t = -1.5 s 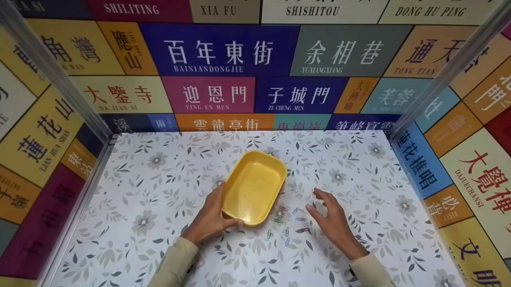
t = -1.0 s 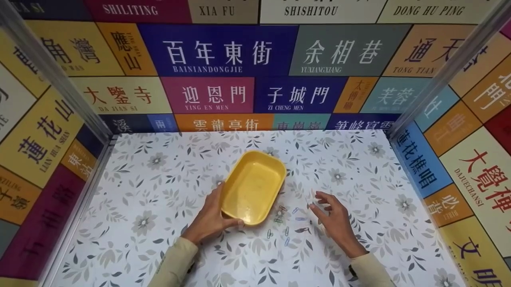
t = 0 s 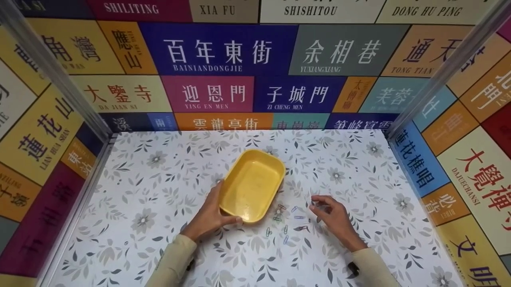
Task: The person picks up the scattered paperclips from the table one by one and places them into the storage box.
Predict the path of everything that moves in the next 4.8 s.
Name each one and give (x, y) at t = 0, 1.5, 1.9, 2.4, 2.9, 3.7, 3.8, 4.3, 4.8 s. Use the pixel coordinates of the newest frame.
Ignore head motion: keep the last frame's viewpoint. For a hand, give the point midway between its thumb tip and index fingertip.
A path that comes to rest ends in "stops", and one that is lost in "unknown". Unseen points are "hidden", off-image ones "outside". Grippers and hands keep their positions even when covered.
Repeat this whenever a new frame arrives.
right hand: (316, 199) (307, 203) (305, 203) (303, 204) (302, 203) (300, 206) (300, 206) (304, 205) (301, 200)

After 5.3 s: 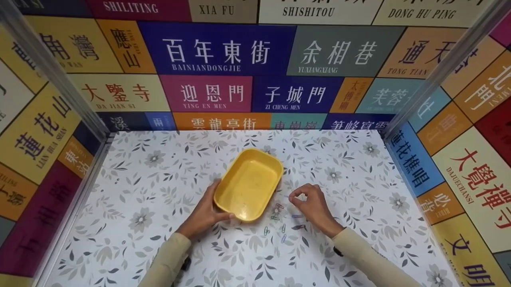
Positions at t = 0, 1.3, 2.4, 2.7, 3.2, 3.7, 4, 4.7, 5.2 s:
blue paperclip: (287, 197) (272, 191) (256, 194) (252, 196) (245, 197) (240, 200) (239, 200) (236, 203) (234, 206)
right hand: (295, 194) (280, 188) (266, 190) (261, 192) (254, 193) (250, 196) (250, 196) (246, 198) (243, 200)

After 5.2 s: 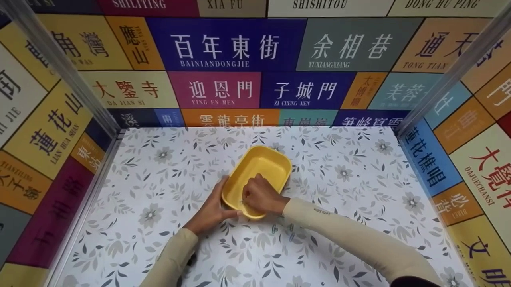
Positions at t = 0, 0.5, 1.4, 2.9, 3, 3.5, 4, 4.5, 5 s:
right hand: (251, 198) (249, 200) (261, 193) (281, 208) (284, 208) (291, 209) (298, 211) (300, 204) (296, 203)

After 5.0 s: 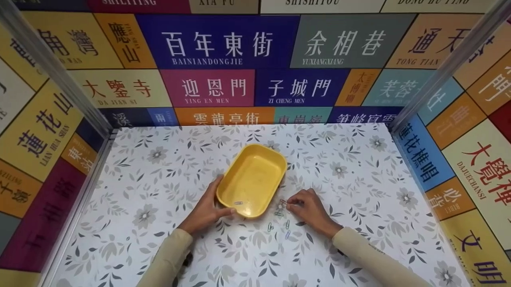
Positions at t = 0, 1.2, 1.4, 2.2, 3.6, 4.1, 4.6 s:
red paperclip: (283, 202) (283, 201) (283, 201) (283, 199) (287, 191) (284, 189) (280, 187)
right hand: (292, 201) (290, 200) (290, 200) (291, 200) (296, 191) (293, 189) (288, 187)

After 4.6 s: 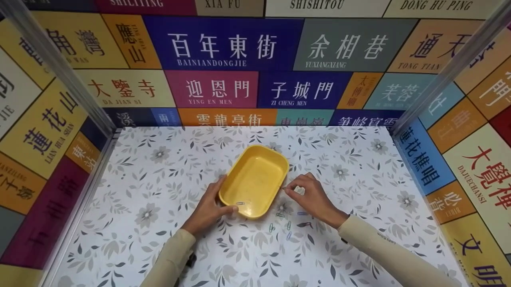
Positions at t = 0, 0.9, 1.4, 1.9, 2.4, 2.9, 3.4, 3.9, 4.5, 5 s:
red paperclip: (282, 188) (273, 183) (268, 183) (265, 185) (261, 185) (257, 187) (254, 189) (254, 193) (258, 192) (258, 192)
right hand: (290, 188) (281, 183) (277, 182) (273, 183) (271, 183) (267, 184) (263, 186) (261, 189) (263, 186) (271, 186)

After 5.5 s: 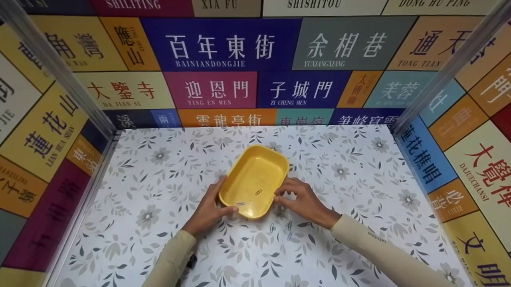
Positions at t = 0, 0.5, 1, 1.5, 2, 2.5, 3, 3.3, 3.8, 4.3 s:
right hand: (279, 193) (286, 203) (290, 210) (290, 210) (288, 213) (288, 214) (289, 214) (289, 214) (291, 210) (293, 207)

